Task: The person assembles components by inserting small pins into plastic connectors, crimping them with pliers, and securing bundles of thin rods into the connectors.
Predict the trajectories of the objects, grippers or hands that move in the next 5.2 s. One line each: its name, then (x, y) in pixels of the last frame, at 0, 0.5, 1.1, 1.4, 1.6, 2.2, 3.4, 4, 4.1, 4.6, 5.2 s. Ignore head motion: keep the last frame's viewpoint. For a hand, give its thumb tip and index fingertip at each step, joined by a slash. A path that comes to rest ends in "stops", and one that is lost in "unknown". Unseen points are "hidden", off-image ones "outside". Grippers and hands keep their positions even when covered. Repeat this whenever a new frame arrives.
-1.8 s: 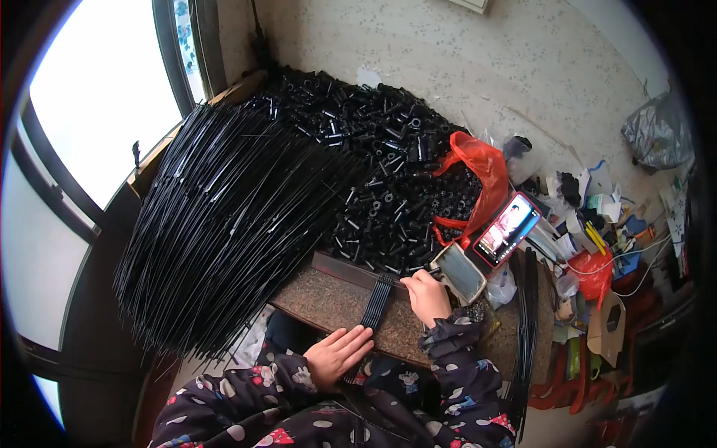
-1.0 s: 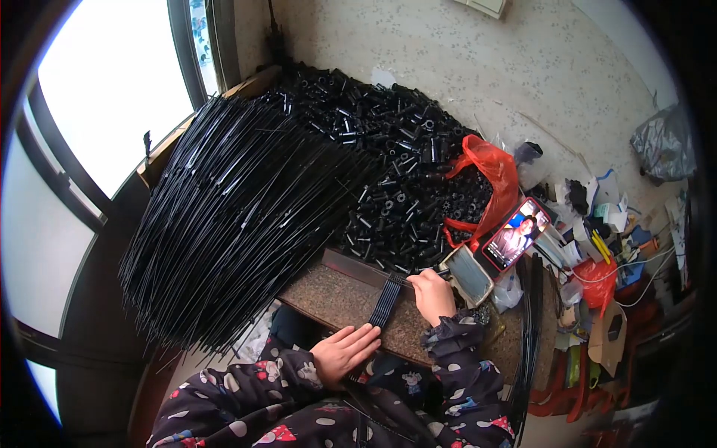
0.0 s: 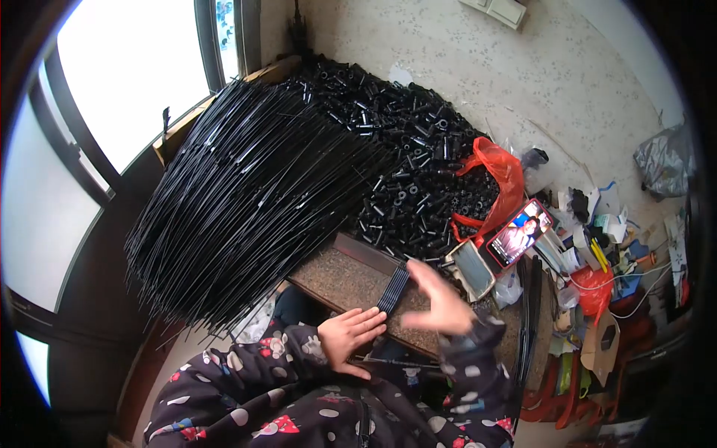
bundle of thin black rods: (389, 300) (398, 410) (399, 320) (489, 345) (436, 328) (392, 351) (378, 372) (385, 371) (378, 375) (368, 384) (365, 379)
black plastic tube connector: hidden hidden hidden hidden hidden hidden hidden (371, 298) (368, 286) (345, 313) (349, 322)
left hand: (368, 375)/(385, 324) (371, 379)/(396, 351) (354, 292)/(372, 303) (421, 410)/(440, 386) (448, 343)/(461, 300) (446, 195)/(450, 179) (397, 232)/(393, 228) (379, 303)/(376, 295) (385, 293)/(383, 289) (366, 332)/(372, 323) (369, 340)/(380, 329)
right hand: (406, 321)/(413, 265) outside (458, 320)/(437, 305) (525, 334)/(507, 318) (425, 333)/(413, 326) (415, 318)/(408, 313) (404, 333)/(400, 328) (411, 337)/(413, 333) (405, 339)/(406, 334) (397, 348)/(397, 344) (384, 347)/(392, 340)

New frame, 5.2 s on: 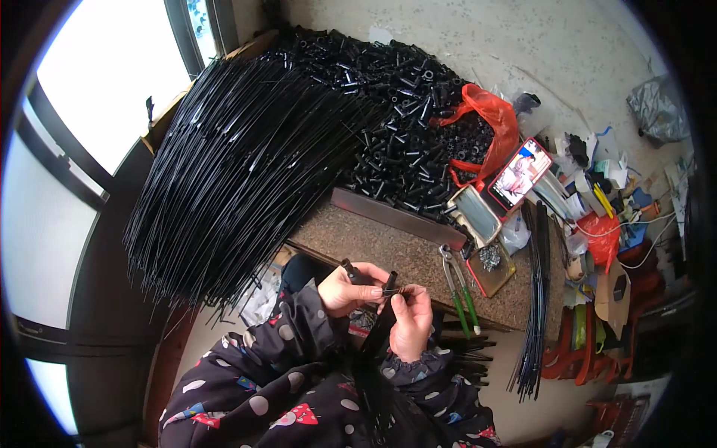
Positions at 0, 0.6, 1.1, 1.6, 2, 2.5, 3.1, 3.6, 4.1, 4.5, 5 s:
bundle of thin black rods: (378, 336) (376, 336) (378, 335) (378, 338) (375, 338) (370, 339) (367, 343) (365, 345) (366, 344) (364, 346) (401, 318)
black plastic tube connector: (354, 273) (356, 284) (359, 287) (363, 286) (398, 267) (390, 275) (372, 285) (392, 288) (405, 290) (403, 299) (452, 267)
left hand: (377, 290)/(388, 278) (382, 301)/(385, 286) (378, 304)/(386, 294) (371, 306)/(383, 294) (397, 281)/(405, 270) (390, 287)/(384, 269) (373, 298)/(380, 284) (381, 319)/(387, 288) (376, 313)/(379, 306) (376, 315)/(373, 314) (381, 313)/(400, 248)
right hand: (394, 297)/(401, 290) (392, 296)/(393, 291) (392, 303)/(379, 292) (386, 312)/(376, 301) (387, 310)/(386, 304) (382, 306)/(378, 304) (370, 317)/(368, 310) (388, 313)/(385, 294) (396, 316)/(384, 295) (393, 328)/(380, 315) (416, 304)/(413, 294)

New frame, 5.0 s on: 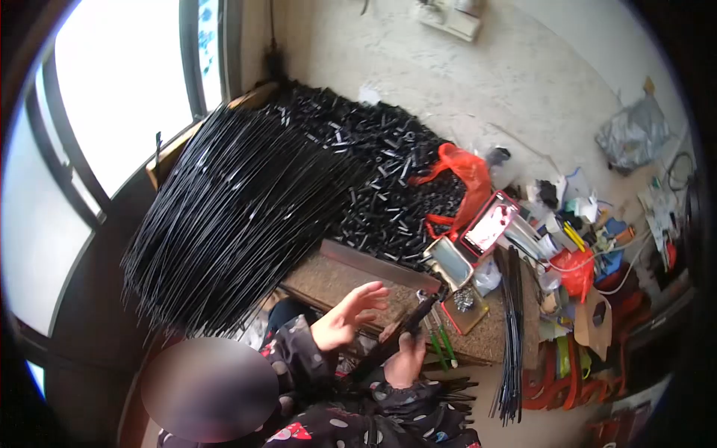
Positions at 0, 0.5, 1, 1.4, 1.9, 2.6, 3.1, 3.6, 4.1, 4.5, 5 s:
bundle of thin black rods: (383, 349) (357, 343) (358, 342) (358, 328) (362, 322) (390, 340) (341, 303) (352, 319) (334, 311) (341, 322) (337, 316)
green-handled pliers: (439, 334) (439, 334) (439, 334) (439, 334) (439, 334) (424, 328) (417, 338) (414, 336) (393, 352) (407, 344) (407, 342)
black plastic tube connector: (427, 305) (384, 326) (377, 313) (371, 307) (370, 307) (411, 329) (362, 289) (380, 303) (362, 292) (371, 308) (366, 301)
left hand: (367, 340)/(382, 290) (376, 352)/(379, 327) (379, 355)/(385, 323) (372, 341)/(376, 327) (376, 335)/(379, 311) (411, 366)/(421, 301) (379, 357)/(367, 268) (382, 377)/(373, 297) (352, 395)/(374, 302) (351, 402)/(373, 309) (366, 384)/(371, 303)
right hand: (396, 337)/(394, 329) (369, 350)/(373, 341) (363, 339)/(376, 331) (365, 337)/(379, 334) (373, 335)/(383, 327) (421, 359)/(423, 348) (429, 393)/(439, 380) (410, 371)/(420, 347) (403, 387)/(401, 375) (416, 367)/(433, 338) (410, 360)/(431, 338)

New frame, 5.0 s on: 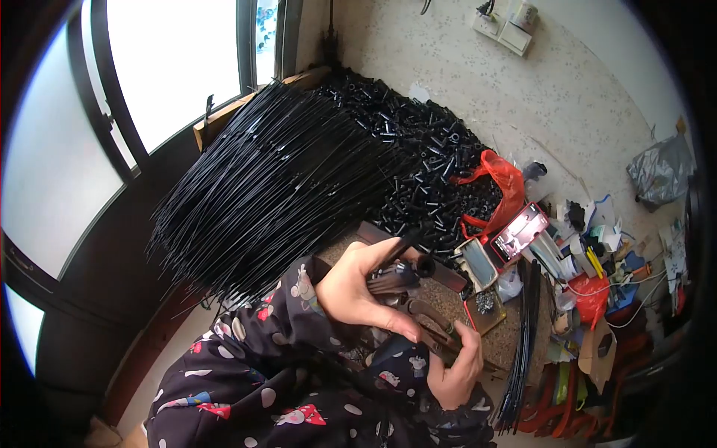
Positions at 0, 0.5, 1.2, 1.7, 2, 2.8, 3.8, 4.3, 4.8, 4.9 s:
bundle of thin black rods: (390, 280) (403, 282) (391, 275) (380, 268) (373, 262) (377, 265) (386, 272) (398, 276) (398, 273) (404, 271)
green-handled pliers: (435, 327) (406, 343) (417, 335) (442, 315) (443, 310) (399, 354) (401, 345) (405, 345) (495, 291) (489, 287)
black plastic tube connector: (419, 269) (438, 277) (413, 259) (396, 257) (390, 249) (400, 263) (402, 270) (417, 274) stops
left hand: (408, 348)/(420, 273) (418, 316)/(420, 282) (416, 304)/(414, 263) (396, 307)/(398, 280) (393, 292)/(396, 270) (408, 296)/(412, 274) (415, 334)/(418, 284) (432, 314)/(420, 288) (436, 311)/(433, 276) (439, 312)/(437, 280)
right hand: (436, 343)/(461, 322) (394, 379)/(386, 354) (404, 365)/(416, 348) (447, 359)/(454, 347) (471, 350)/(472, 338) (402, 393)/(390, 380) (391, 380)/(379, 370) (389, 381)/(380, 376) (491, 305)/(498, 300) (489, 304)/(497, 297)

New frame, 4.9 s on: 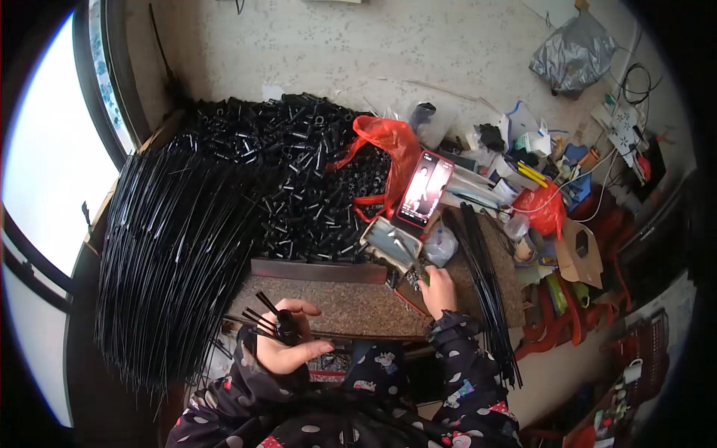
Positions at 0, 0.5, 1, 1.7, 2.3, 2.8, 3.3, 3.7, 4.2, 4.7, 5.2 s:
bundle of thin black rods: (271, 323) (286, 323) (275, 344) (312, 352) (300, 361) (290, 367) (229, 344) (248, 350) (214, 354) (218, 360) (226, 356)
green-handled pliers: (414, 263) (406, 272) (403, 269) (393, 310) (409, 329) (384, 311) (308, 386) (333, 383) (322, 386) (333, 382) (323, 384)
black plastic tube connector: (287, 324) (301, 321) (290, 343) (330, 341) (317, 352) (307, 368) (238, 337) (269, 348) (228, 350) (234, 360) (239, 356)
left hand: (331, 348)/(315, 313) (339, 346)/(324, 318) (331, 367)/(315, 342) (354, 377)/(338, 321) (346, 400)/(334, 332) (331, 415)/(341, 339) (277, 386)/(271, 343) (287, 379)/(278, 359) (277, 397)/(256, 373) (287, 408)/(272, 382) (294, 394)/(270, 383)
right hand: (422, 280)/(427, 270) (423, 283)/(422, 269) (421, 282)/(423, 270) (336, 361)/(348, 348) (327, 377)/(341, 362) (315, 367)/(332, 344) (323, 416)/(308, 393) (345, 410)/(337, 395) (326, 406)/(321, 383) (333, 408)/(328, 394) (327, 411)/(329, 408)

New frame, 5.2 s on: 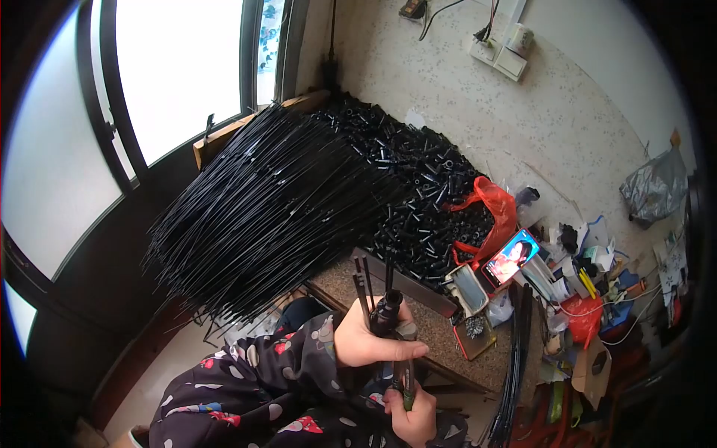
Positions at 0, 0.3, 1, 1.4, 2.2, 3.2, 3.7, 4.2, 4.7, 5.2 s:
bundle of thin black rods: (374, 305) (374, 303) (383, 303) (288, 256) (401, 376) (455, 328) (452, 338) (386, 363) (386, 370) (422, 357)
green-handled pliers: (406, 365) (401, 366) (434, 329) (444, 343) (444, 329) stops
small black plastic ring connector: hidden hidden hidden hidden hidden hidden hidden (417, 335) (416, 348) (442, 332)
left hand: (421, 352)/(402, 339) (412, 356)/(398, 339) (412, 341)/(416, 309) (313, 292)/(310, 284) (376, 375)/(377, 370) (466, 246)/(474, 236) (461, 229)/(463, 231) (408, 330)/(419, 325) (402, 343)/(413, 343) (422, 338)/(422, 328)
right hand: (393, 391)/(394, 390) (387, 392)/(391, 375) (426, 359)/(436, 350) (438, 358)/(456, 350) (464, 372)/(461, 361) (487, 303)/(483, 299) (487, 313)/(483, 308) (422, 349)/(426, 336) (416, 355)/(424, 343) (444, 340)/(446, 322)

